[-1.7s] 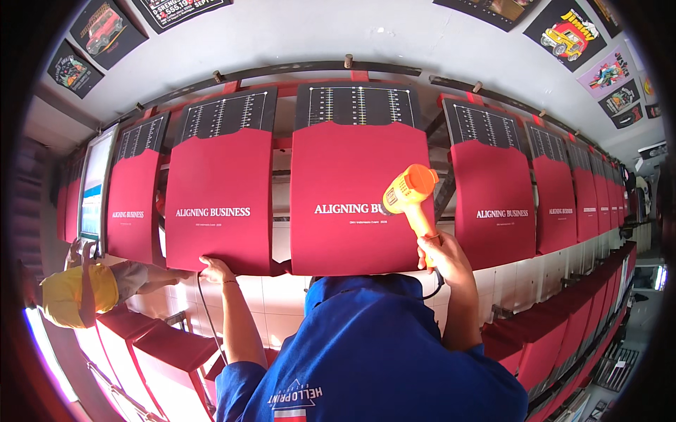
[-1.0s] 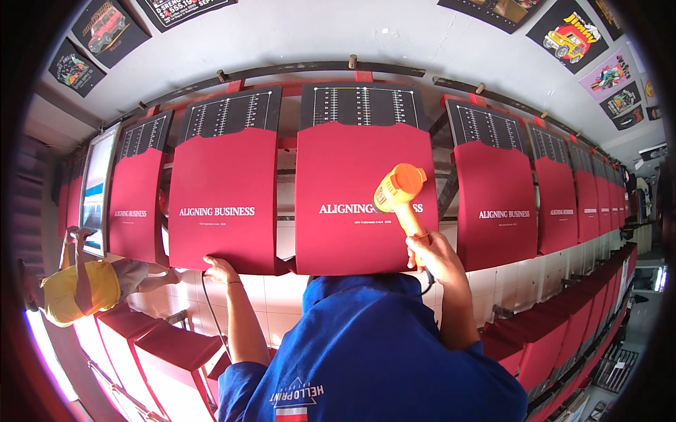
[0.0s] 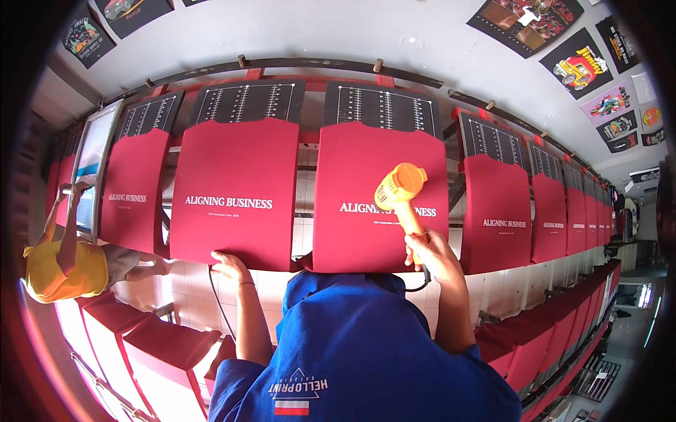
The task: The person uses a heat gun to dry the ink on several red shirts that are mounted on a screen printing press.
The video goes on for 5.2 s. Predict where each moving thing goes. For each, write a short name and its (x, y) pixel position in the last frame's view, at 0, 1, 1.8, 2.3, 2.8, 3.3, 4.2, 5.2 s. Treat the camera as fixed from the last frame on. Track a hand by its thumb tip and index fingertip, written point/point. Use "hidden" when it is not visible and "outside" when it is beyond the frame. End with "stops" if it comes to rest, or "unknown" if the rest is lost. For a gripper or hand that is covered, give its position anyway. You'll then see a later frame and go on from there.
orange heat gun: (402, 195) (373, 194) (361, 194) (406, 204) (420, 215) (434, 215) (262, 184) (263, 194)
black power cord: (218, 300) (220, 303) (220, 300) (217, 300) (215, 299) (212, 301) (132, 282) (132, 278)
left hand: (219, 249)/(213, 257) (221, 251)/(213, 256) (215, 249)/(217, 257) (218, 249)/(216, 257) (217, 250)/(209, 255) (209, 249)/(209, 258) (126, 239)/(137, 241) (127, 235)/(134, 250)
right hand: (409, 235)/(409, 240) (387, 234)/(389, 239) (371, 237)/(375, 242) (411, 246)/(410, 250) (427, 254)/(424, 260) (440, 255)/(436, 260) (262, 226)/(265, 235) (259, 236)/(263, 243)

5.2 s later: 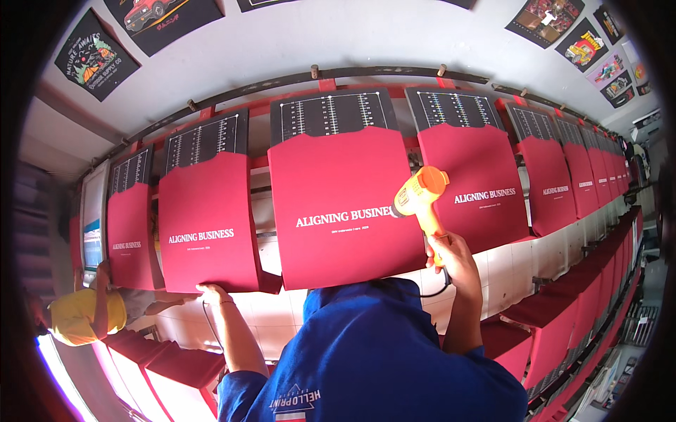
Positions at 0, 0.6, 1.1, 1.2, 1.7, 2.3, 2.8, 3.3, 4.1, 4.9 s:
orange heat gun: (421, 197) (414, 197) (403, 200) (395, 200) (386, 198) (372, 201) (356, 203) (336, 205) (323, 205) (303, 210)
left hand: (195, 283)/(204, 297) (196, 283)/(202, 297) (198, 281)/(205, 286) (196, 284)/(202, 291) (197, 286)/(211, 298) (197, 287)/(211, 295) (197, 287)/(212, 294) (203, 287)/(204, 288) (202, 286)/(210, 285) (203, 286)/(213, 284)
right hand: (431, 236)/(428, 243) (422, 238)/(420, 244) (412, 241)/(412, 245) (410, 241)/(409, 245) (399, 240)/(398, 243) (388, 242)/(389, 243) (375, 243)/(376, 245) (355, 245)/(359, 247) (337, 248)/(341, 248) (321, 250)/(327, 253)

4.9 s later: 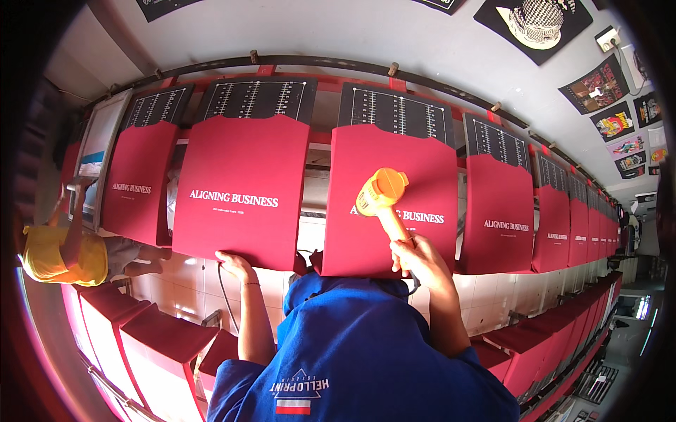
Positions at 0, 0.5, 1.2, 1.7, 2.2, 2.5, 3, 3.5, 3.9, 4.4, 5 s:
orange heat gun: (382, 199) (373, 199) (415, 202) (472, 215) (428, 209) (397, 205) (416, 220) (415, 220) (446, 225) (398, 217) (269, 189)
black power cord: (225, 295) (226, 294) (223, 296) (219, 291) (220, 292) (221, 292) (220, 292) (221, 292) (219, 291) (161, 294) (127, 280)
left hand: (217, 250)/(225, 250) (220, 249)/(225, 249) (215, 251)/(222, 249) (213, 251)/(221, 247) (213, 250)/(221, 249) (214, 248)/(224, 247) (215, 249)/(222, 248) (220, 249)/(218, 246) (217, 246)/(217, 246) (153, 251)/(165, 250) (124, 242)/(134, 240)
right hand: (394, 242)/(394, 245) (386, 241)/(387, 245) (422, 243)/(420, 245) (472, 246)/(466, 250) (432, 247)/(427, 250) (407, 247)/(404, 250) (422, 262)/(419, 268) (423, 262)/(419, 264) (450, 264)/(445, 269) (395, 261)/(393, 265) (259, 230)/(264, 239)

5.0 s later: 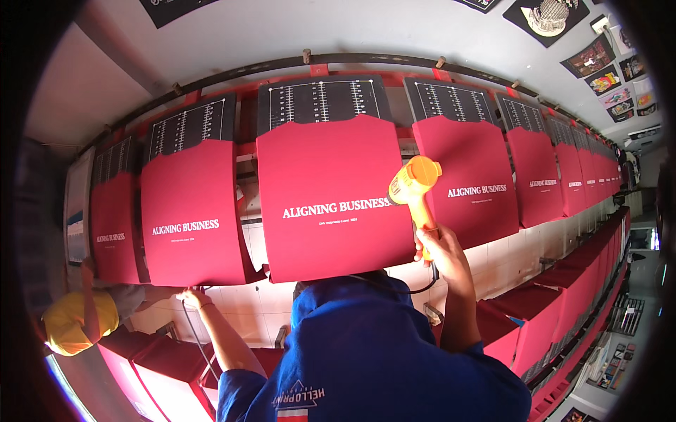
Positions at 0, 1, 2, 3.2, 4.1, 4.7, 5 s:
orange heat gun: (415, 189) (401, 193) (380, 193) (351, 195) (338, 196) (320, 197) (306, 198)
black power cord: (194, 332) (203, 317) (207, 320) (207, 318) (210, 310) (212, 313) (203, 322)
left hand: (178, 291)/(188, 286) (185, 277)/(191, 275) (185, 276)/(191, 275) (190, 276)/(192, 275) (195, 274)/(199, 272) (201, 276)/(201, 275) (198, 281)/(198, 279)
right hand: (420, 229)/(418, 236) (415, 234)/(414, 238) (397, 233)/(396, 236) (373, 235)/(374, 238) (353, 238)/(354, 240) (330, 240)/(336, 241) (320, 242)/(327, 244)

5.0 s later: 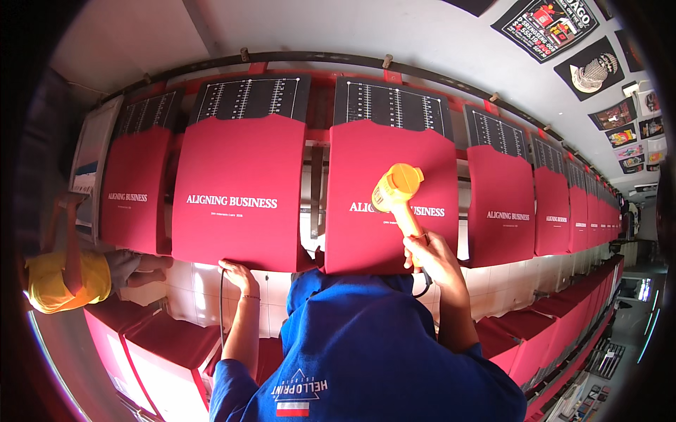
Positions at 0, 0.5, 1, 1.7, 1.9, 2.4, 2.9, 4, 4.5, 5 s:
orange heat gun: (398, 195) (390, 194) (382, 194) (394, 196) (417, 214) (433, 216) (448, 219) (284, 183) (279, 186) (274, 191)
black power cord: (221, 302) (219, 297) (228, 300) (230, 300) (231, 299) (212, 307) (176, 326) outside outside (111, 342)
left hand: (225, 257)/(223, 255) (222, 255)/(226, 254) (226, 257)/(224, 255) (227, 258)/(220, 256) (226, 257)/(220, 254) (201, 279)/(210, 272) (148, 345)/(150, 332) outside unknown
right hand: (408, 238)/(407, 241) (400, 236)/(401, 240) (392, 237)/(393, 240) (405, 242)/(404, 244) (428, 254)/(424, 256) (440, 257)/(436, 262) (452, 258)/(447, 262) (314, 212)/(315, 219) (306, 216)/(308, 221) (291, 232)/(294, 238)

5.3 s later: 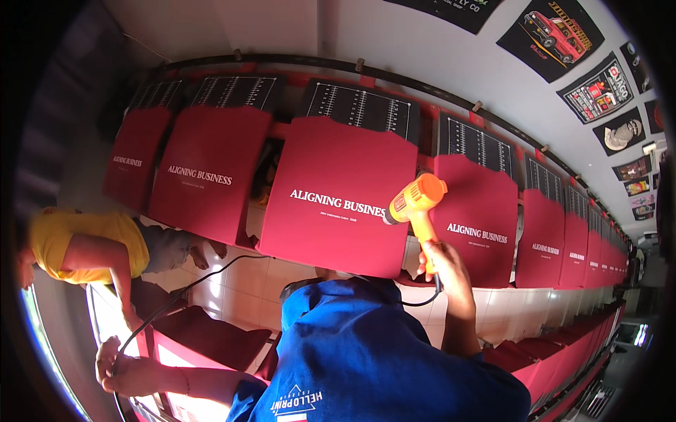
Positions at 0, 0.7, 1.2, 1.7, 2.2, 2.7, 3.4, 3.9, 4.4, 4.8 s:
orange heat gun: (417, 206) (410, 202) (397, 198) (382, 194) (368, 189) (349, 184) (321, 178) (301, 174) (287, 173) (329, 179)
black power cord: (151, 319) (211, 322) (244, 319) (245, 326) (242, 330) (208, 335) (157, 339) (155, 336) (150, 340) (153, 332)
left hand: (107, 388)/(101, 351) (95, 397)/(66, 340) (101, 396)/(72, 339) (106, 400)/(78, 345) (111, 404)/(82, 349) (121, 421)/(87, 371) outside/(105, 392) outside/(109, 389) outside/(114, 384) outside/(108, 380)
right hand: (424, 242)/(421, 247) (413, 240)/(410, 244) (402, 235)/(400, 241) (388, 233)/(387, 239) (376, 228)/(375, 234) (359, 223)/(361, 231) (335, 215)/(338, 220) (318, 208)/(321, 213) (305, 205)/(309, 211) (341, 219)/(344, 224)

